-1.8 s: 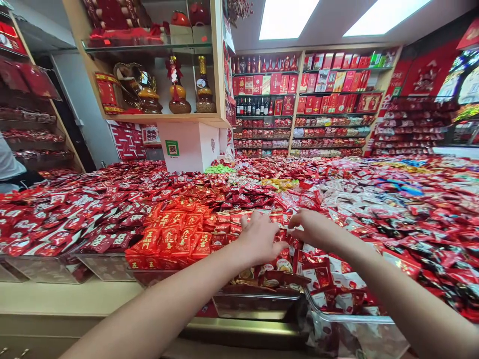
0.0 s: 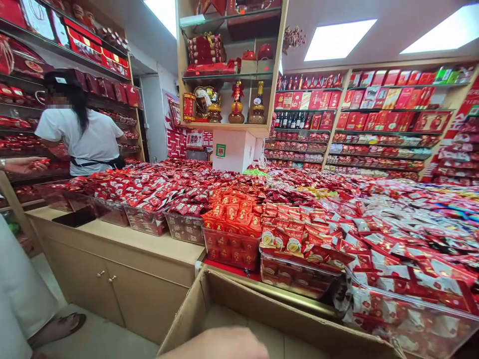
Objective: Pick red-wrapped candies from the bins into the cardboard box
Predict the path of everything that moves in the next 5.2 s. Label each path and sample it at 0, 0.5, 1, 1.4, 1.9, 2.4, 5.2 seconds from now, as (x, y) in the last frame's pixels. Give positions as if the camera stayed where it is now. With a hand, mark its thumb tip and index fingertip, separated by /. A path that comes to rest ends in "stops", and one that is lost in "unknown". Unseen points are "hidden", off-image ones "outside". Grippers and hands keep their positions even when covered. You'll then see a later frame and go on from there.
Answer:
red and gold candy packet: hidden (293, 258) (282, 270) (277, 278) (270, 233) stops
red and gold candy packet: hidden hidden hidden (284, 288) (280, 292) (276, 299) (265, 329)
left hand: outside (292, 259)/(299, 262) (281, 259)/(283, 273) (282, 270)/(284, 285) (268, 248)/(274, 243) (269, 247)/(272, 249) (278, 283)/(281, 277)

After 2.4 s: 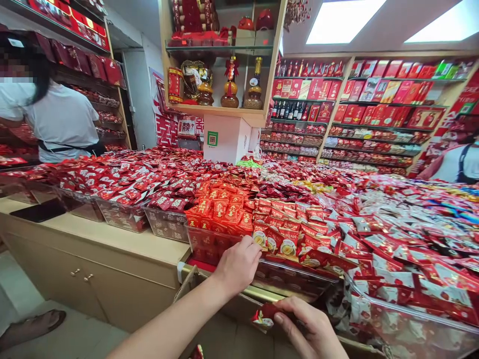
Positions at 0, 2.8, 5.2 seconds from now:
red and gold candy packet: (266, 316) (251, 356) (247, 269)
left hand: (260, 253)/(263, 255) (269, 303)/(273, 292) (246, 263)/(244, 253)
right hand: (279, 316)/(272, 313) (261, 345)/(272, 346) (274, 296)/(260, 273)

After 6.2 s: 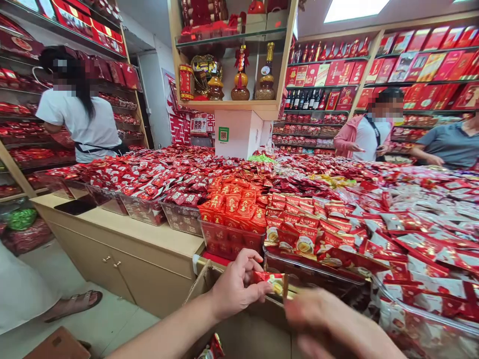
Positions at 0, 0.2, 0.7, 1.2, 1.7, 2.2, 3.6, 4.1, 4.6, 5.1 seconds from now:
red and gold candy packet: (269, 282) (273, 287) (268, 273) (251, 238) (276, 233) (276, 236) hidden hidden hidden hidden
red and gold candy packet: (288, 290) (286, 297) (275, 289) (303, 248) (294, 237) (293, 239) (308, 241) hidden hidden hidden
left hand: (273, 287)/(263, 265) (277, 297)/(268, 267) (272, 277)/(264, 253) (251, 243)/(242, 226) (274, 234)/(285, 220) (272, 229)/(284, 227) (300, 245)/(299, 227) (316, 247)/(311, 230) (312, 249)/(313, 233) (315, 250)/(315, 232)
right hand: (294, 329)/(280, 299) (286, 292)/(277, 283) (276, 287)/(275, 284) (298, 259)/(291, 252) (303, 236)/(299, 236) (305, 227)/(296, 231) (321, 234)/(309, 232) (356, 258)/(349, 249) (342, 245)/(341, 250) (347, 250)/(338, 236)

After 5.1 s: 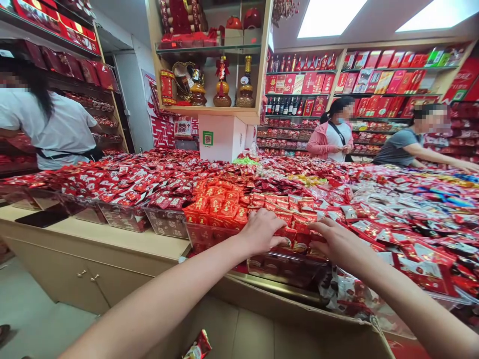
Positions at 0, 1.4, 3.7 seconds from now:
left hand: (287, 242)/(287, 226) (274, 236)/(273, 213) (261, 282)/(262, 271)
right hand: (313, 240)/(306, 229) (291, 237)/(284, 229) (255, 303)/(267, 298)

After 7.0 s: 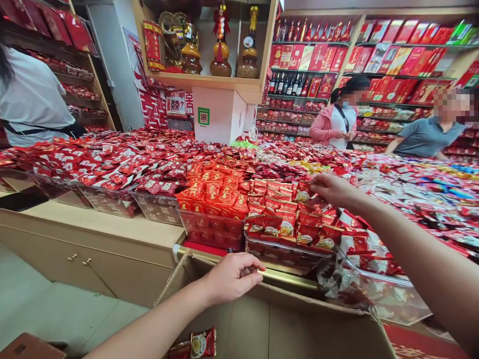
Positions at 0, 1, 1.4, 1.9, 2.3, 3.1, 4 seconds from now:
red and gold candy packet: (303, 192) (328, 182) (311, 184) (310, 187) (306, 191) (321, 175) (304, 198)
red and gold candy packet: hidden hidden hidden hidden hidden (288, 167) (283, 207)
left hand: (262, 278)/(266, 275) (326, 204)/(313, 206) (329, 205)/(312, 215) (312, 194)/(311, 183) (303, 193)/(297, 190) (294, 156)/(292, 161) (299, 220)/(297, 194)
right hand: (310, 190)/(309, 193) (339, 177)/(337, 179) (318, 179)/(314, 181) (311, 185)/(307, 190) (314, 203)/(318, 204) (328, 167)/(323, 168) (306, 199)/(306, 203)

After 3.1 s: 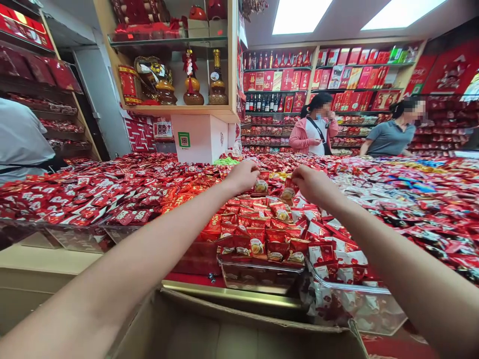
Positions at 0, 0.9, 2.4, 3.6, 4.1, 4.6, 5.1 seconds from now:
red and gold candy packet: (288, 190) (274, 215) (284, 216) (285, 216) (273, 220) stops
red and gold candy packet: (260, 184) (256, 226) hidden (272, 221) (259, 221) stops
left hand: (259, 176)/(259, 180) (263, 241)/(264, 212) unknown
right hand: (291, 182)/(288, 183) (275, 216)/(277, 220) (279, 214)/(281, 211) (285, 209)/(284, 213) (281, 272)/(281, 277) unknown

